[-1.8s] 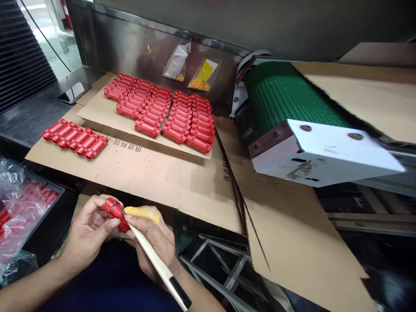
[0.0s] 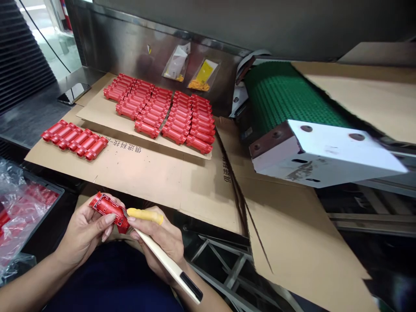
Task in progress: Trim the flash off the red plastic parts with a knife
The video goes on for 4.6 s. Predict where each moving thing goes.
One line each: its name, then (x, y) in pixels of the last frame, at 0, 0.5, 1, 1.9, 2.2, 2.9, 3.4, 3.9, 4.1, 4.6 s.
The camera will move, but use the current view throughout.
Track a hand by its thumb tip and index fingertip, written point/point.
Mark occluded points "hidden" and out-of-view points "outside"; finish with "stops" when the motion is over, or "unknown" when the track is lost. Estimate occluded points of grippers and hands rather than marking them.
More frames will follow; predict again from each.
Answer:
cream-handled trimming knife: (164, 259) (167, 261) (162, 271) (162, 239) (171, 250) (175, 258) (169, 221) (166, 224) (180, 233) (167, 253)
red plastic tubular part: (110, 212) (110, 212) (113, 209) (112, 211) (114, 210) (115, 212) (117, 214) (117, 212) (120, 215) (123, 222)
left hand: (117, 210)/(117, 204) (114, 211)/(113, 203) (113, 204)/(107, 189) (113, 210)/(106, 186) (108, 207)/(108, 186) (112, 206)/(117, 188) (114, 209)/(119, 189) (116, 211)/(119, 190) (117, 211)/(120, 192) (122, 216)/(117, 201)
right hand: (133, 232)/(127, 220) (136, 233)/(129, 223) (134, 233)/(124, 226) (153, 252)/(140, 255) (139, 226)/(134, 218) (136, 240)/(126, 229) (139, 221)/(135, 217) (155, 241)/(146, 240) (150, 241)/(144, 237) (136, 223)/(130, 213)

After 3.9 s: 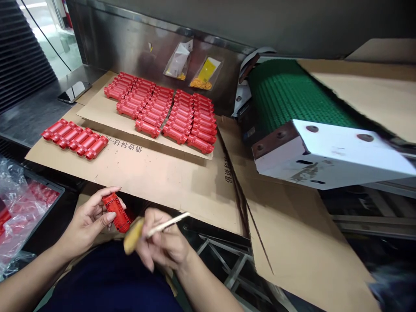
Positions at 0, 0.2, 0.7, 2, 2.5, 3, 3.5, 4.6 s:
cream-handled trimming knife: (166, 225) (180, 234) (167, 255) (175, 239) (176, 239) (177, 246) (150, 235) (190, 201)
red plastic tubular part: (117, 212) (120, 215) (123, 222) (122, 225) (121, 224) (122, 221) (121, 217) hidden
left hand: (116, 211)/(119, 190) (117, 211)/(120, 192) (122, 216)/(117, 201) (121, 219)/(119, 203) (120, 219)/(118, 203) (120, 219)/(120, 202) (119, 223)/(122, 207) unknown
right hand: (155, 242)/(146, 241) (150, 242)/(143, 238) (136, 224)/(130, 214) (138, 219)/(133, 214) (139, 218)/(133, 214) (142, 215)/(133, 210) (134, 213)/(131, 220) (155, 192)/(151, 197)

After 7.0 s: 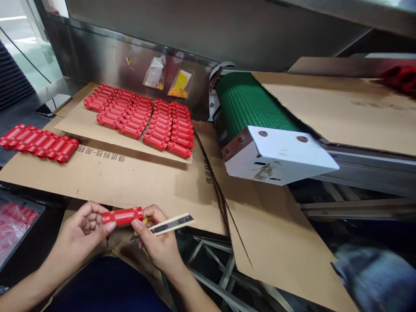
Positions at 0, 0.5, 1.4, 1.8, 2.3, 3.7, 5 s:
cream-handled trimming knife: (164, 227) (148, 272) (143, 268) (139, 272) (141, 270) (141, 265) (155, 245)
red plastic tubular part: (123, 217) (111, 215) (101, 216) (104, 220) (104, 221) (93, 213) (98, 210)
left hand: (114, 217)/(109, 215) (109, 203)/(104, 193) (102, 201)/(112, 196) (106, 205)/(116, 201) (107, 205)/(118, 202) (89, 211)/(81, 203) (94, 209)/(88, 203)
right hand: (133, 220)/(138, 224) (117, 233)/(112, 232) (110, 257)/(98, 242) (104, 257)/(92, 245) (110, 252)/(95, 248) (121, 241)/(112, 227) (126, 238)/(121, 229)

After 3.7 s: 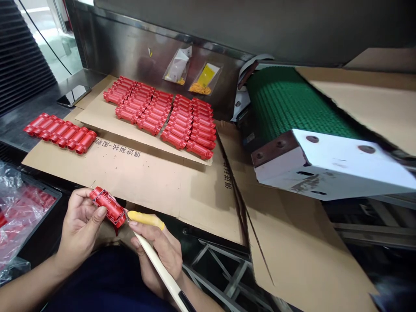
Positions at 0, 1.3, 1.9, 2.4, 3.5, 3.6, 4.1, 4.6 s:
cream-handled trimming knife: (159, 267) (174, 248) (166, 260) (183, 261) (157, 266) (161, 265) (161, 264) (195, 229)
red plastic tubular part: (109, 207) (114, 204) (112, 208) (111, 208) (118, 215) (118, 215) (119, 215) (123, 219)
left hand: (106, 205)/(98, 196) (111, 203)/(104, 196) (111, 206)/(104, 198) (110, 202)/(102, 195) (120, 214)/(114, 210) (119, 215)/(113, 210) (122, 215)/(116, 210) (118, 213)/(113, 196)
right hand: (137, 238)/(130, 224) (144, 237)/(138, 227) (137, 234)/(131, 224) (155, 224)/(148, 214) (134, 231)/(127, 221) (134, 232)/(127, 223) (135, 232)/(128, 222) (170, 220)/(162, 212)

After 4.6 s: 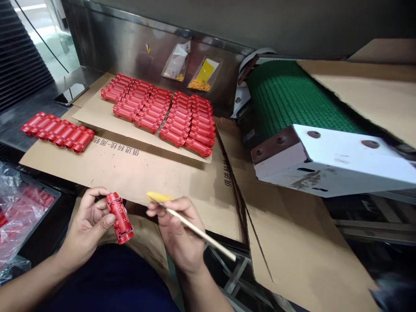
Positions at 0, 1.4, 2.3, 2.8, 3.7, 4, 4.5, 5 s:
cream-handled trimming knife: (192, 227) (164, 259) (169, 261) (159, 265) (175, 258) (178, 251) (160, 269) (157, 275)
red plastic tubular part: (120, 218) (106, 209) (109, 213) (107, 217) (113, 208) (112, 207) (114, 209) (116, 212)
left hand: (115, 212)/(110, 195) (114, 211)/(108, 201) (119, 217)/(108, 206) (121, 220)/(108, 210) (120, 213)/(113, 204) (121, 211)/(113, 199) (113, 203)/(121, 188) (116, 203)/(126, 194)
right hand: (166, 218)/(158, 210) (136, 230)/(129, 223) (141, 227)/(137, 217) (138, 231)/(131, 220) (153, 215)/(150, 206) (147, 228)/(144, 220) (128, 247)/(118, 236) (127, 243)/(117, 242)

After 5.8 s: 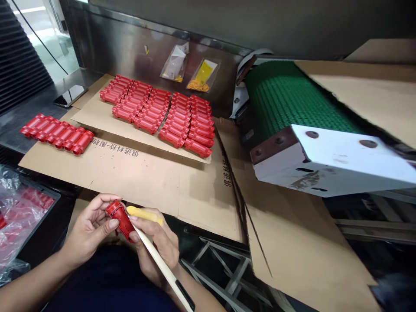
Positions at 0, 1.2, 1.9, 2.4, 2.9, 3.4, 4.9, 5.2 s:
cream-handled trimming knife: (159, 262) (188, 229) (176, 215) (177, 236) (159, 282) (176, 259) (164, 264) (161, 275)
red plastic tubular part: (122, 219) (92, 145) stops
red plastic tubular part: (110, 97) (109, 91) (117, 203) (125, 215) (121, 216) (114, 205) (111, 209) (111, 209)
left hand: (118, 218)/(118, 201) (113, 101)/(111, 103) (113, 206)/(120, 196) (113, 199)/(106, 216) (123, 207)/(117, 198) (113, 197)/(112, 177) (112, 200)/(114, 189) (112, 200)/(113, 190)
right hand: (134, 233)/(129, 220) (163, 208)/(159, 205) (141, 207)/(139, 204) (142, 219)/(143, 229) (133, 235)/(126, 237) (143, 228)/(140, 223) (128, 245)/(123, 237) (135, 237)/(128, 232)

